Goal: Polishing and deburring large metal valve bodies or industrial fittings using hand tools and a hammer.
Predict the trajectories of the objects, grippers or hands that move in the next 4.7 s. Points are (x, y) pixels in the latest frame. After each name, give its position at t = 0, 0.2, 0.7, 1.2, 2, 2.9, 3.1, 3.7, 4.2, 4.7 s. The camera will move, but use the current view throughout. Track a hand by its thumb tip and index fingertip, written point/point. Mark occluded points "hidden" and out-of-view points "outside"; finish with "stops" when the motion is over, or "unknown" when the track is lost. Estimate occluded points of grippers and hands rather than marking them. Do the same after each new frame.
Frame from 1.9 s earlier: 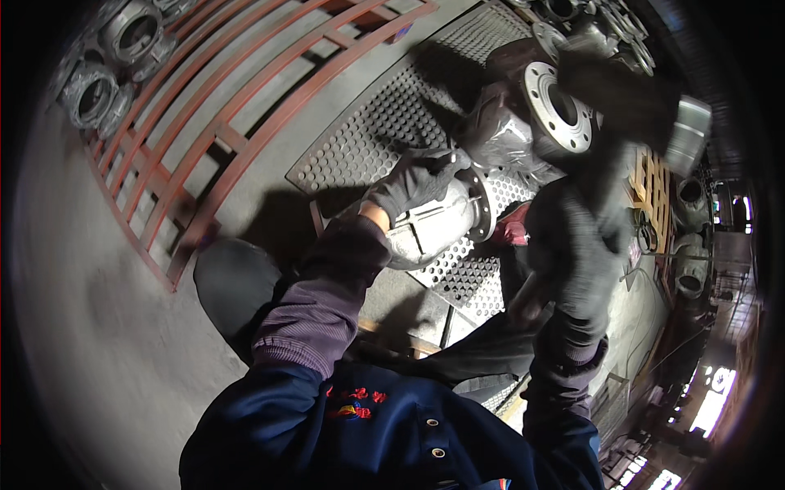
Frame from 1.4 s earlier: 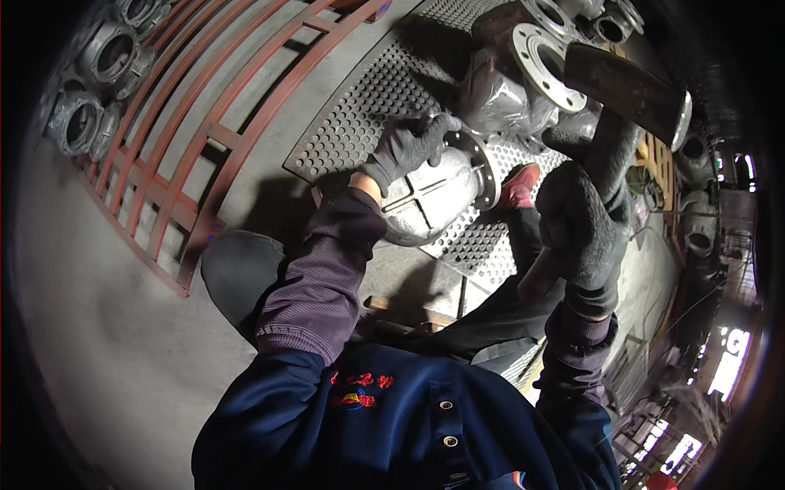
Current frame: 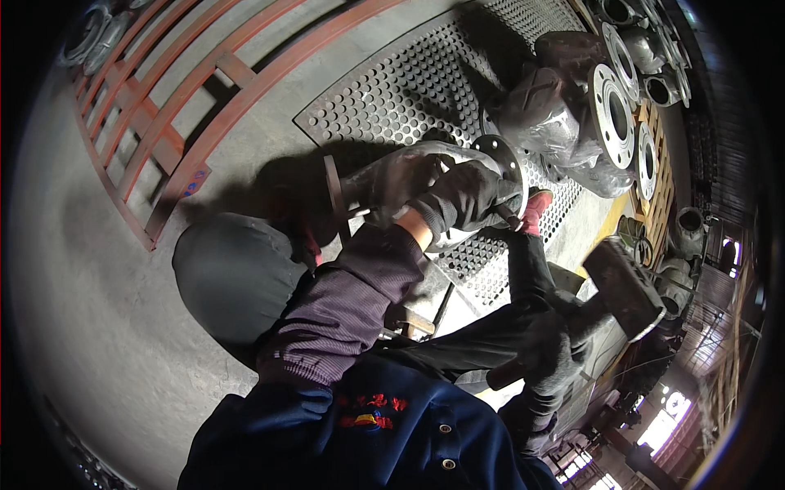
short sledge hammer: (613, 296) (599, 281) (597, 270) (594, 263) (594, 258) (625, 232) (636, 248) (566, 331) (470, 330) (523, 368)
twisted steel chisel bit: (510, 220) (523, 226) (522, 224) (524, 215) (530, 203) (531, 199) (535, 205) (511, 234) (486, 263) (562, 348)
left hand: (504, 213)/(508, 189) (514, 217)/(524, 197) (518, 215)/(527, 194) (523, 207)/(525, 186) (527, 199)/(532, 173) (526, 201)/(522, 178) (537, 205)/(528, 189) (496, 282)/(485, 285) (512, 245)/(510, 235) (571, 357)/(572, 346)
right hand: (556, 322)/(562, 303) (545, 307)/(538, 288) (549, 300)/(542, 281) (542, 296)/(536, 278) (535, 298)/(542, 269) (567, 271)/(563, 250) (577, 282)/(578, 263) (546, 354)/(548, 351) (458, 348)/(461, 348) (524, 362)/(542, 347)

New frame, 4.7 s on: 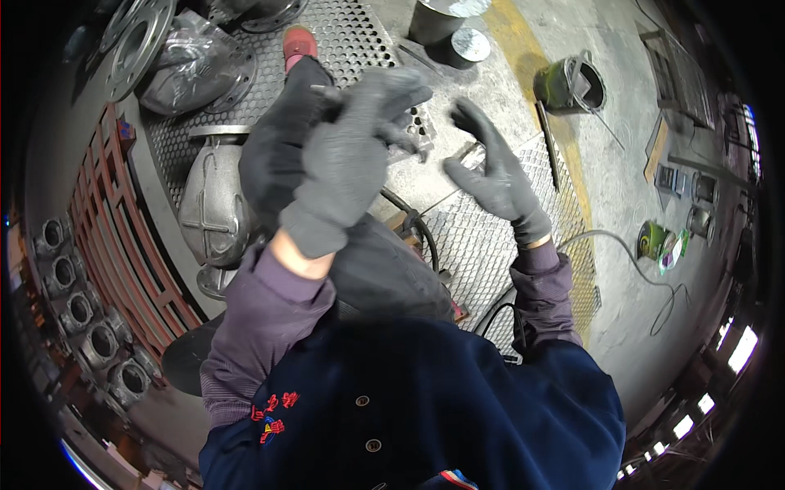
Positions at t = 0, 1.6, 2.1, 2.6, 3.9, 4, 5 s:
silver valve body with cross rib: (218, 206) (218, 206) (218, 206) (218, 206) (242, 207) (245, 200) (240, 204)
pneumatic die grinder: hidden (325, 123) (239, 288) (231, 274) (228, 124) (238, 118) (244, 241)
left hand: (403, 102)/(414, 76) (196, 274)/(202, 244) (232, 284)/(253, 261) (214, 272)/(235, 256) (216, 269)/(216, 259) (217, 272)/(219, 259) (233, 296)/(239, 280)
right hand: (447, 160)/(464, 105) (337, 168)/(341, 159) (271, 299)/(278, 290) (253, 283)/(263, 277) (231, 128)/(239, 132) (239, 130)/(247, 135) (257, 250)/(248, 262)

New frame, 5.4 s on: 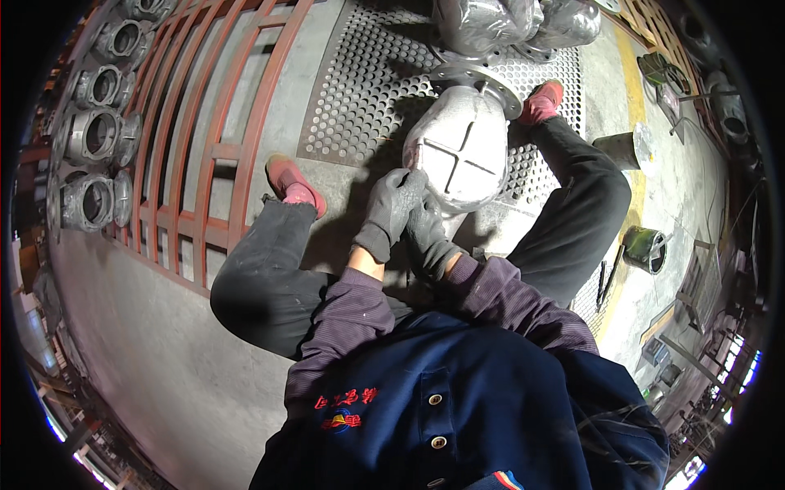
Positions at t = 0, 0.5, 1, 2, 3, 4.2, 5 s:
pneumatic die grinder: (417, 171) (421, 166) (418, 164) (419, 162) (426, 160) (416, 162) (436, 149)
left hand: (423, 174)/(423, 187) (423, 170)/(420, 184) (420, 170)/(414, 182) (422, 170)/(413, 180) (432, 168)/(421, 177) (424, 170)/(414, 183) (435, 162)/(426, 177)
right hand: (395, 206)/(391, 200) (416, 191)/(404, 182) (415, 192)/(402, 183) (410, 192)/(397, 185) (396, 195)/(398, 185) (378, 218)/(386, 198) (428, 182)/(412, 171)

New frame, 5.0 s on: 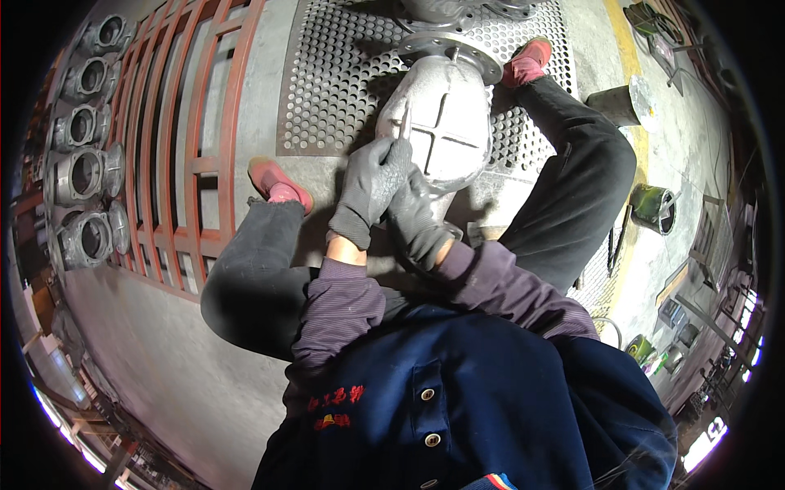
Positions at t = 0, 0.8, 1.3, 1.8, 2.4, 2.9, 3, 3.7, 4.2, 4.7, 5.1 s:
silver valve body with cross rib: (437, 125) (437, 125) (429, 129) (427, 128) (430, 132) (430, 132) (430, 132) (430, 132) (391, 131) (386, 137) (399, 105)
pneumatic die grinder: (405, 129) (484, 167) (478, 164) (470, 164) (494, 234) (415, 271) (413, 247) (610, 169) (548, 281) (560, 264) (560, 264)
left hand: (403, 144)/(398, 161) (375, 197)/(348, 193) (413, 230)/(391, 203) (379, 195)/(393, 200) (319, 213)/(331, 192) (441, 244)/(477, 235) (444, 234)/(464, 220) (435, 213)/(436, 180) (345, 206)/(351, 201) (330, 208)/(352, 203) (331, 162)/(305, 161)
right hand: (402, 165)/(385, 156) (489, 186)/(481, 162) (491, 183)/(481, 175) (490, 182)/(483, 182) (516, 223)/(496, 229) (449, 260)/(441, 302) (452, 256)/(439, 290) (602, 192)/(586, 191) (542, 287)/(543, 288) (583, 180)/(591, 178) (583, 220)/(584, 223)

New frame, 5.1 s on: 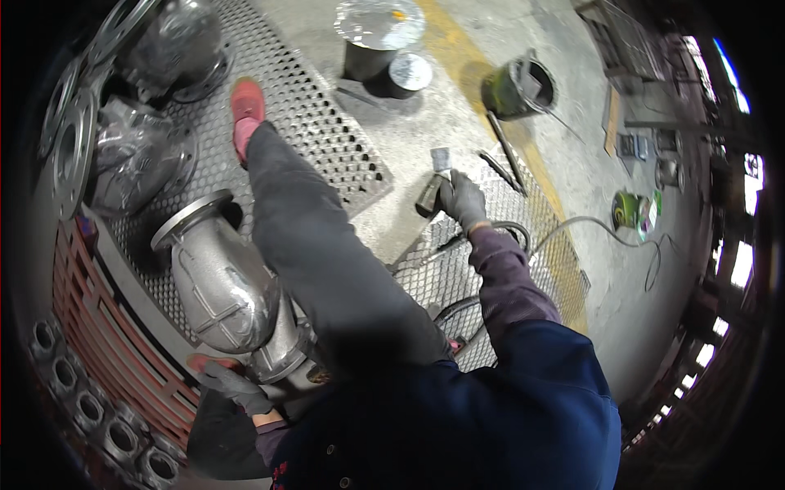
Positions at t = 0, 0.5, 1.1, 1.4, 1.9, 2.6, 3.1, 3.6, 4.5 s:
twisted steel chisel bit: (498, 170) (498, 170) (515, 162) (406, 150) (373, 137) (407, 154) stops
thin flat metal file: (359, 97) (359, 97) (359, 97) (359, 97) (372, 103) (354, 113) (322, 107) (146, 136) (252, 171)
low wooden stool: (316, 376) (316, 376) (316, 376) (316, 376) (316, 376) (316, 376) (316, 376) (316, 376) (380, 291)
left hand: (207, 360)/(202, 360) (181, 341)/(153, 330) (337, 118)/(329, 87) (357, 117)/(362, 92) (349, 118)/(355, 98) (342, 125)/(340, 123) (324, 152)/(330, 147) (193, 380)/(192, 363) (395, 329)/(397, 327)
right hand: (445, 182)/(453, 179) (481, 189)/(490, 178) (499, 164)/(496, 158) (437, 160)/(422, 158) (377, 150)/(376, 147) (408, 182)/(414, 166) (314, 132)/(295, 134) (202, 137)/(181, 87) (298, 171)/(281, 157)

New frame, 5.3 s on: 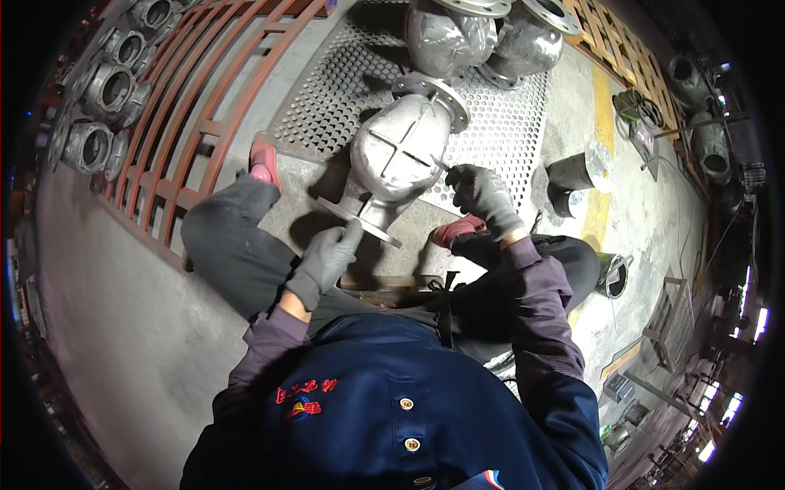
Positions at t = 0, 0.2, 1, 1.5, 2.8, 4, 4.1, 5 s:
thin flat metal file: (443, 165) (434, 159) (429, 150) (433, 144) (424, 145) (420, 150) (429, 158) (418, 153)
left hand: (361, 221)/(351, 235) (332, 202)/(324, 212) (343, 202)/(353, 212) (340, 200)/(352, 212) (339, 203)/(346, 210) (337, 208)/(347, 216) (340, 202)/(350, 216) (338, 201)/(348, 211)
right hand: (457, 179)/(453, 182) (445, 172)/(444, 177) (437, 159)/(441, 165) (441, 148)/(446, 143) (442, 159)/(440, 155) (441, 172)/(441, 168) (444, 175)/(442, 172) (439, 161)/(429, 153)

